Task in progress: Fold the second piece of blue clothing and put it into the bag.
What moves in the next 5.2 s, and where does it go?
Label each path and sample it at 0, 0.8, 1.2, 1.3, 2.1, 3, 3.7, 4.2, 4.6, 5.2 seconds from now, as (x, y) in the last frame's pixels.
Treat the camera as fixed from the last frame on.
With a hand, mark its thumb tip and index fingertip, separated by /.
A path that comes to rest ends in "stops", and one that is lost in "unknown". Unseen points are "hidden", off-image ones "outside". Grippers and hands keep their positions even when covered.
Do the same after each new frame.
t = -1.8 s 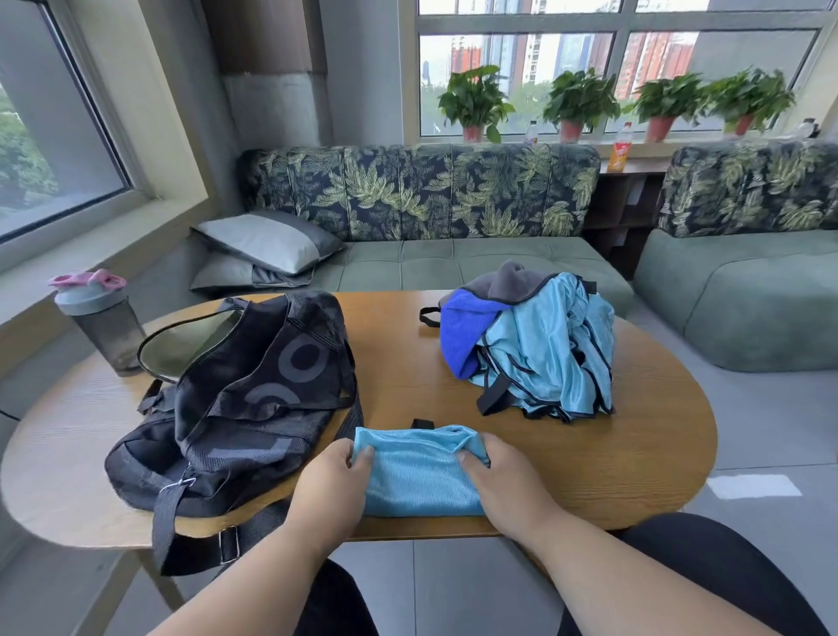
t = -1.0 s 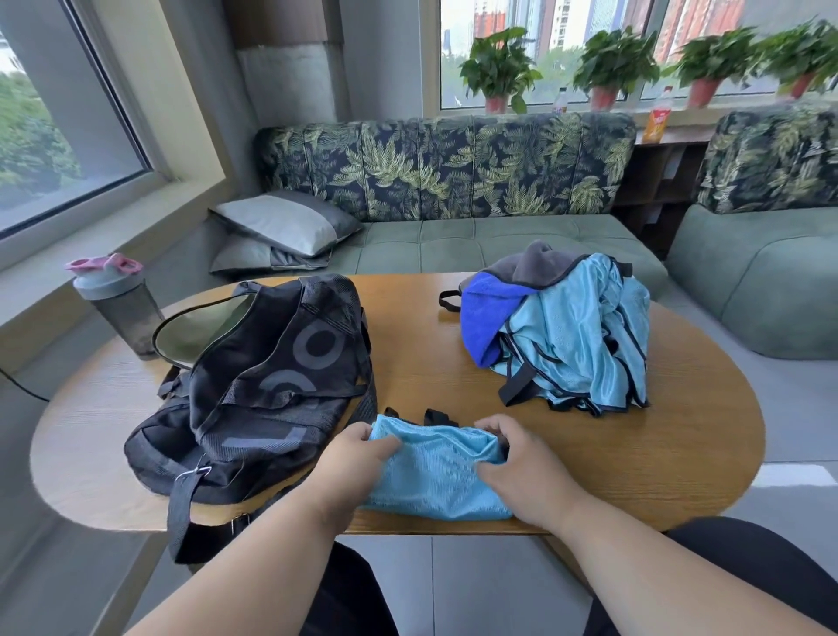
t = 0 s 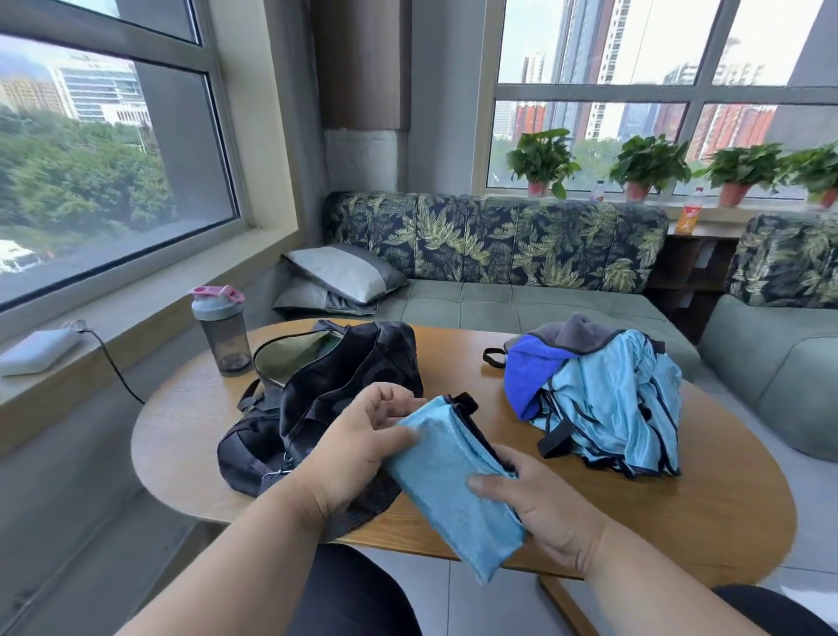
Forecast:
light blue sports vest: (453, 483) (391, 420) (287, 375) (267, 368) (325, 388) (388, 391) (383, 390) (375, 384) stops
black duffel bag: (314, 400) (314, 400) (314, 400) (337, 413) (350, 445) (384, 418) (377, 424) (375, 425) stops
left hand: (423, 434)/(414, 407) (405, 440)/(402, 420) (295, 394)/(312, 374) (282, 385)/(298, 370) (333, 401)/(346, 408) (401, 382)/(409, 388) (372, 363)/(378, 373) (350, 380)/(344, 378) (368, 377)/(357, 378) (368, 388)/(357, 394)
right hand: (466, 484)/(459, 462) (437, 388)/(400, 402) (371, 369)/(354, 332) (349, 364)/(326, 315) (396, 359)/(407, 371) (421, 372)/(400, 351) (408, 372)/(392, 360) stops

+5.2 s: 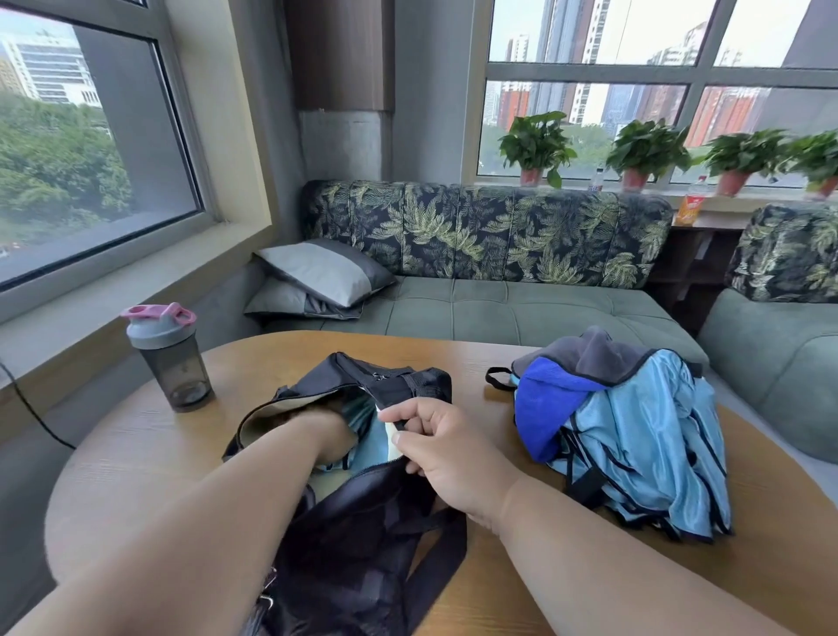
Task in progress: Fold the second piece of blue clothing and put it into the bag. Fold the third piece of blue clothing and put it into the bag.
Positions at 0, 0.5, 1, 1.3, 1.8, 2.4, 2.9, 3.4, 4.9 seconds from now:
light blue sports vest: (364, 433) (337, 448) stops
black duffel bag: (356, 492) (336, 502) (318, 520) (331, 532) (323, 502) stops
light blue sports vest: (636, 443) (636, 443) (636, 443) (636, 443) (636, 443) (637, 438) (614, 457) (521, 471) (519, 537)
blue and gray towel: (563, 380) (563, 380) (563, 380) (563, 380) (563, 380) (563, 380) (569, 378) (496, 387) (502, 402)
left hand: (351, 431)/(338, 435) (281, 494)/(276, 472) (255, 524)/(237, 506) (309, 477)/(321, 469) (467, 444)/(460, 455) (608, 485)/(579, 460) (596, 489)/(593, 495) (445, 460)/(472, 456) (464, 536)/(469, 495)
right hand: (396, 432)/(380, 420) (407, 438)/(386, 430) (431, 440)/(409, 437) (427, 440)/(411, 432) (593, 500)/(579, 485) (666, 509)/(661, 496) (589, 588)/(591, 592) (597, 526)/(605, 488) (585, 503)/(581, 514)

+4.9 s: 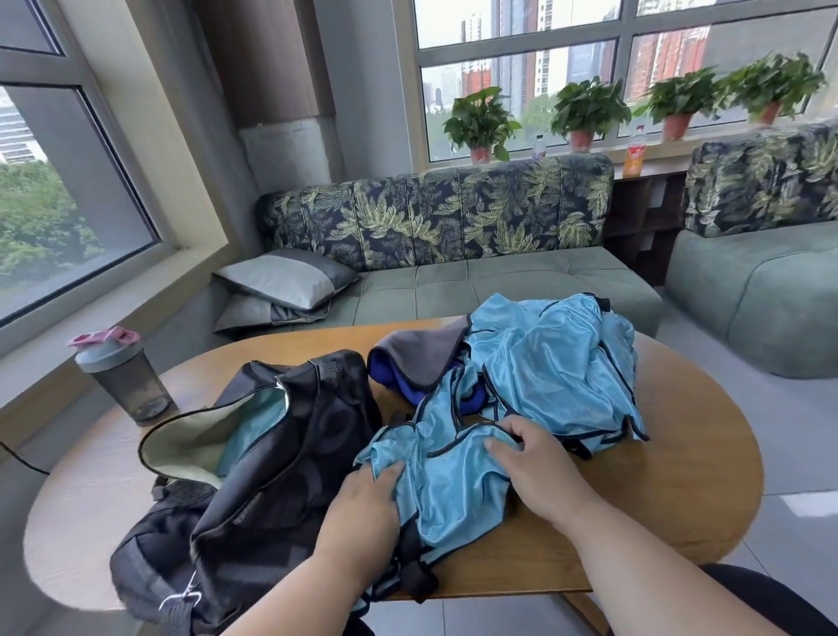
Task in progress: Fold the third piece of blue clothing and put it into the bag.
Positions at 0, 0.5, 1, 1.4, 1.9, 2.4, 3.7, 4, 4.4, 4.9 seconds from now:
light blue sports vest: (443, 479) (435, 479) (439, 478) (416, 479) (423, 479) (424, 483) (399, 481) (400, 481) (390, 491) (394, 515)
left hand: (390, 484)/(397, 450) (398, 484)/(405, 450) (415, 457)/(409, 423) (450, 481)/(450, 442) (398, 440)/(426, 450) (386, 438)/(408, 439) (329, 418)/(355, 441) (318, 405)/(352, 434) (304, 399)/(356, 407) (249, 386)/(307, 397)
right hand: (482, 435)/(482, 445) (453, 431)/(444, 433) (467, 419)/(458, 414) (479, 421)/(439, 421) (492, 434)/(477, 413) (516, 448)/(500, 452) (492, 430)/(492, 443) (529, 415)/(543, 428) (518, 394)/(525, 378) (575, 348)/(592, 346)

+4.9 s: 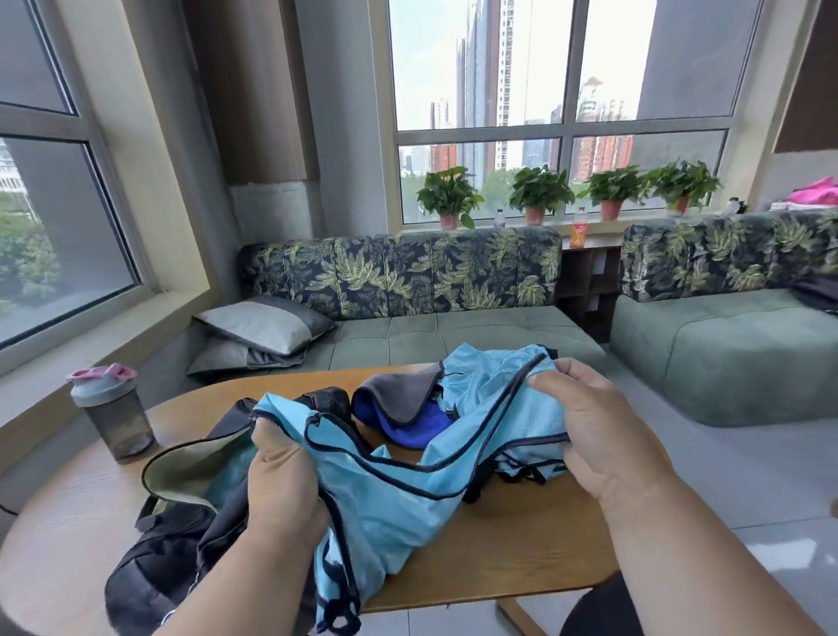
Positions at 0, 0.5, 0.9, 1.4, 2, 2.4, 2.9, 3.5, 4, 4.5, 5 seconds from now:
light blue sports vest: (399, 496) (401, 456) (393, 431) (389, 511) (403, 508) (413, 524) (408, 535) (405, 533) (408, 530) (445, 546) (448, 556)
left hand: (284, 405)/(322, 417) (200, 312)/(261, 338) (233, 255)/(244, 275) (339, 313)/(340, 337) (356, 369)/(374, 388) (352, 364)/(390, 401) (380, 400)/(391, 409) (373, 411)/(389, 419) (360, 402)/(386, 411) (432, 419)/(433, 399) (452, 462)/(447, 473)
right hand: (524, 378)/(535, 376) (542, 259)/(549, 260) (559, 184)/(572, 164) (422, 363)/(405, 366) (431, 374)/(428, 383) (444, 381)/(440, 394) (435, 397)/(417, 426) (417, 406)/(404, 411) (419, 403)/(424, 410) (441, 390)/(457, 388) (439, 390)/(454, 383)

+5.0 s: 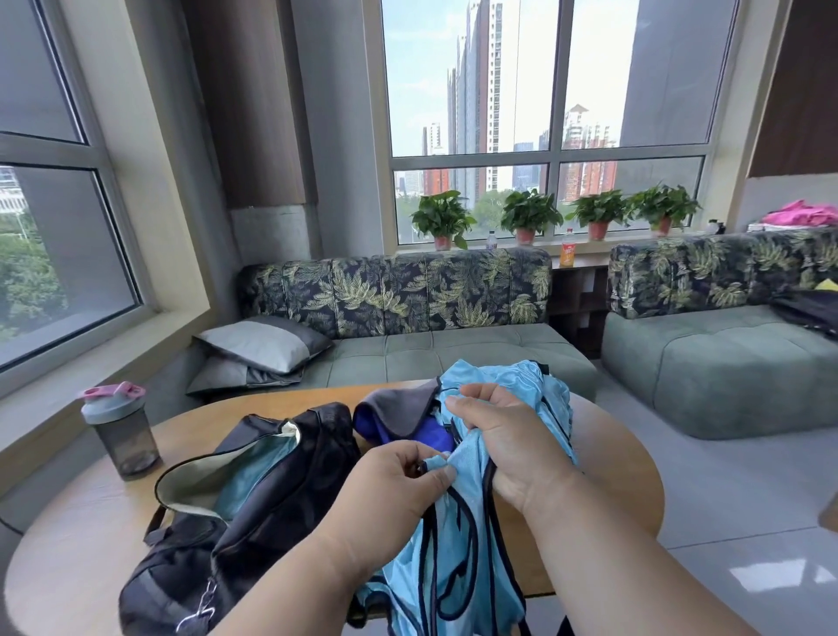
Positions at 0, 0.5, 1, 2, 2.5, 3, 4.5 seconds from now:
light blue sports vest: (452, 551) (422, 548) (423, 537) (423, 559) (417, 537) (401, 526) (404, 476)
left hand: (455, 465)/(450, 475) (417, 442)/(413, 454) (382, 415)/(376, 392) (420, 443)/(412, 432) (397, 424)/(396, 411) (368, 393)/(361, 387) (345, 330)/(344, 316)
right hand: (441, 400)/(454, 394) (421, 462)/(424, 428) (458, 409)/(486, 416) (454, 411)/(428, 438) (434, 435)/(413, 437) (430, 435)/(427, 407) (431, 334)/(444, 331)

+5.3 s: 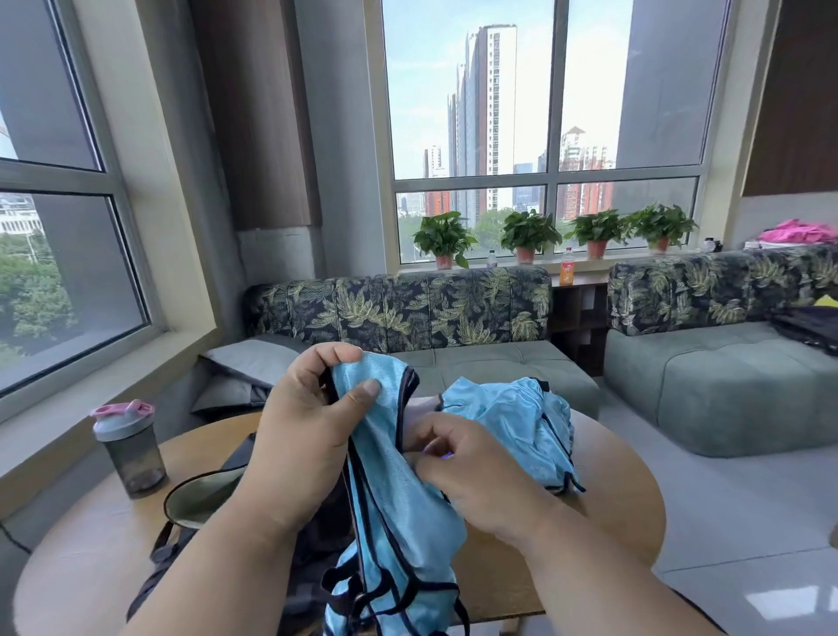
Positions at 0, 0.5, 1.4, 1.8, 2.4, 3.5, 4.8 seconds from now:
light blue sports vest: (397, 511) (381, 516) (379, 519) (379, 510) (388, 433) (384, 440) (424, 512)
left hand: (376, 381)/(365, 362) (348, 392)/(337, 373) (353, 400)/(344, 382) (329, 396)/(321, 376) (288, 304)/(281, 289) (302, 245)/(314, 219) (350, 430)/(377, 452)
right hand: (400, 461)/(398, 454) (398, 494)/(410, 530) (399, 483)/(379, 483) (405, 488)/(414, 495) (449, 387)/(463, 385) (440, 386)/(468, 393) (416, 447)/(394, 445)

